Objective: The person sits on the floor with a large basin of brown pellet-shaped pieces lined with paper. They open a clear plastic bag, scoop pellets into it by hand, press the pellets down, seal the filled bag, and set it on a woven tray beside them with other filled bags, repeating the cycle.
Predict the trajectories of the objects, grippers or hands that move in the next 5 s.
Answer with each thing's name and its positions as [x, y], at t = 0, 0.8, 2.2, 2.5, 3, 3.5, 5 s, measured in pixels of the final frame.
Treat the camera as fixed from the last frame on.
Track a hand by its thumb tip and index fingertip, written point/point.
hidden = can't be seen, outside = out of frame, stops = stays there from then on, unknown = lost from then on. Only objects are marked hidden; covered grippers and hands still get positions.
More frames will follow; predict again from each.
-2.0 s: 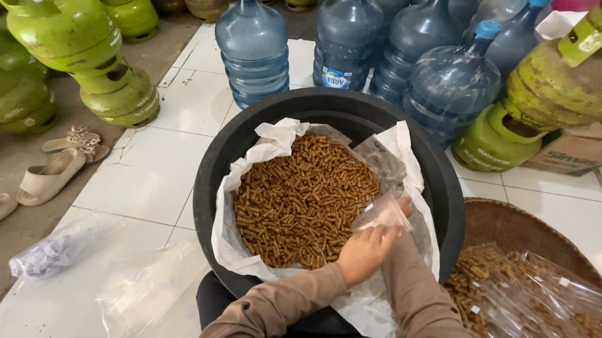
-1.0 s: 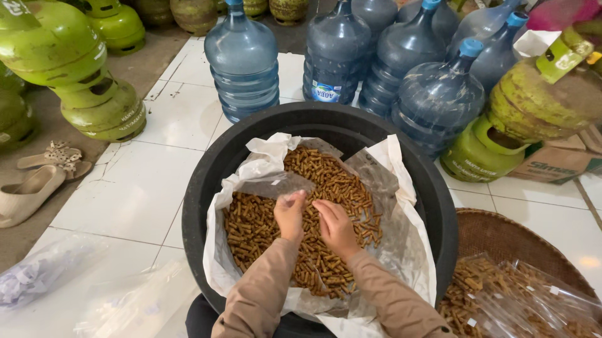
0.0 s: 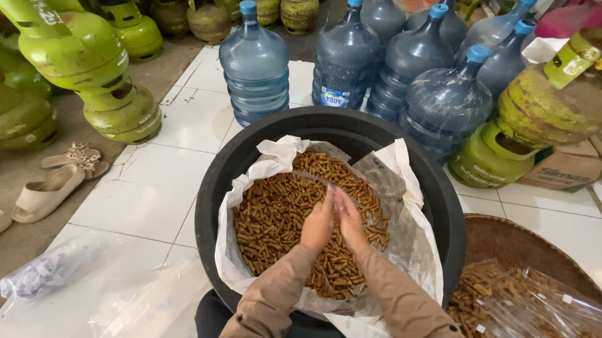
clear plastic bag: [317, 182] [372, 207] [319, 194] [314, 193] [312, 194] [306, 193] [305, 186]
handful of brown pellets: hidden hidden hidden hidden [344, 165] [300, 206] [295, 200]
left hand: [330, 214]/[329, 187] [370, 252]/[364, 209] [282, 194]/[303, 193] [278, 195]/[299, 194] [275, 198]/[295, 196] [272, 200]/[291, 194] [267, 195]/[287, 186]
right hand: [338, 203]/[338, 183] [367, 191]/[373, 177] [291, 230]/[307, 204] [301, 242]/[301, 217] [345, 159]/[341, 151] [332, 155]/[328, 166] [340, 158]/[333, 157]

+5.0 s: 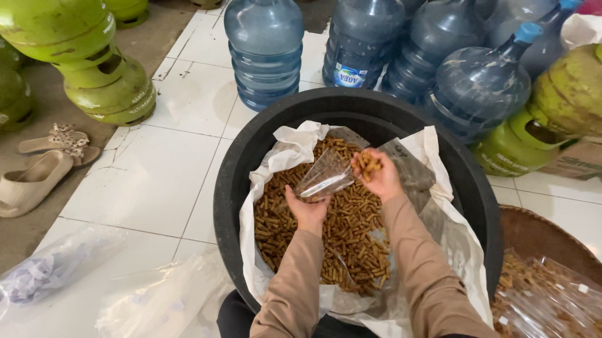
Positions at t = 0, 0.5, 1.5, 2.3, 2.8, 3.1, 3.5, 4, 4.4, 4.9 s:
clear plastic bag: [325, 177] [332, 179] [345, 185] [576, 242] [586, 290] [581, 286] hidden hidden hidden hidden
clear plastic bag: hidden hidden hidden hidden hidden hidden hidden hidden [179, 184] [380, 207]
handful of brown pellets: [315, 192] [321, 193] [335, 172] [570, 234] [561, 275] hidden hidden hidden hidden hidden
handful of brown pellets: [367, 164] [356, 162] [340, 172] [574, 239] [565, 279] hidden hidden hidden hidden hidden
left hand: [285, 186]/[305, 176] [290, 187]/[310, 178] [332, 175]/[340, 168] [362, 266]/[357, 241] [357, 255]/[352, 236] [369, 246]/[368, 226] [216, 238]/[211, 223] [204, 287]/[204, 276] [189, 206]/[182, 193] [379, 203]/[384, 203]
right hand: [371, 148]/[362, 147] [369, 138]/[359, 140] [366, 206]/[355, 182] [560, 266]/[588, 242] [557, 282]/[562, 259] [574, 265]/[578, 250] [372, 248]/[359, 231] [361, 244]/[357, 229] [360, 236]/[356, 221] [428, 185]/[430, 174]

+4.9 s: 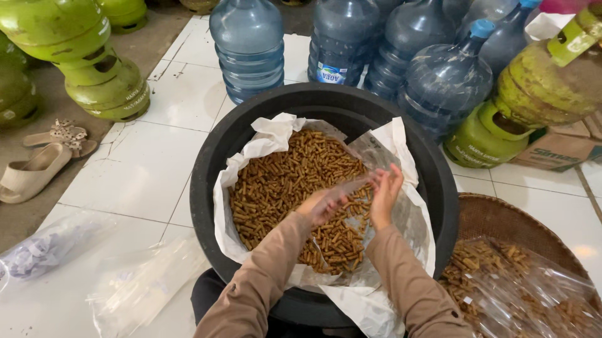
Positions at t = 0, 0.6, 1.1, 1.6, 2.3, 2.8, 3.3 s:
clear plastic bag: [346, 191] [368, 198] [303, 172] [321, 166] [298, 180] [298, 184] [302, 184]
left hand: [346, 187]/[351, 187] [349, 199]/[350, 195] [307, 176]/[304, 179] [332, 204]/[334, 179] [283, 165]/[271, 157] [264, 176]/[275, 182] [267, 179]/[283, 177]
right hand: [388, 168]/[392, 160] [415, 174]/[418, 179] [329, 199]/[325, 190] [330, 191]/[331, 171] [325, 210]/[322, 200] [305, 217]/[327, 194] [304, 219]/[308, 200]

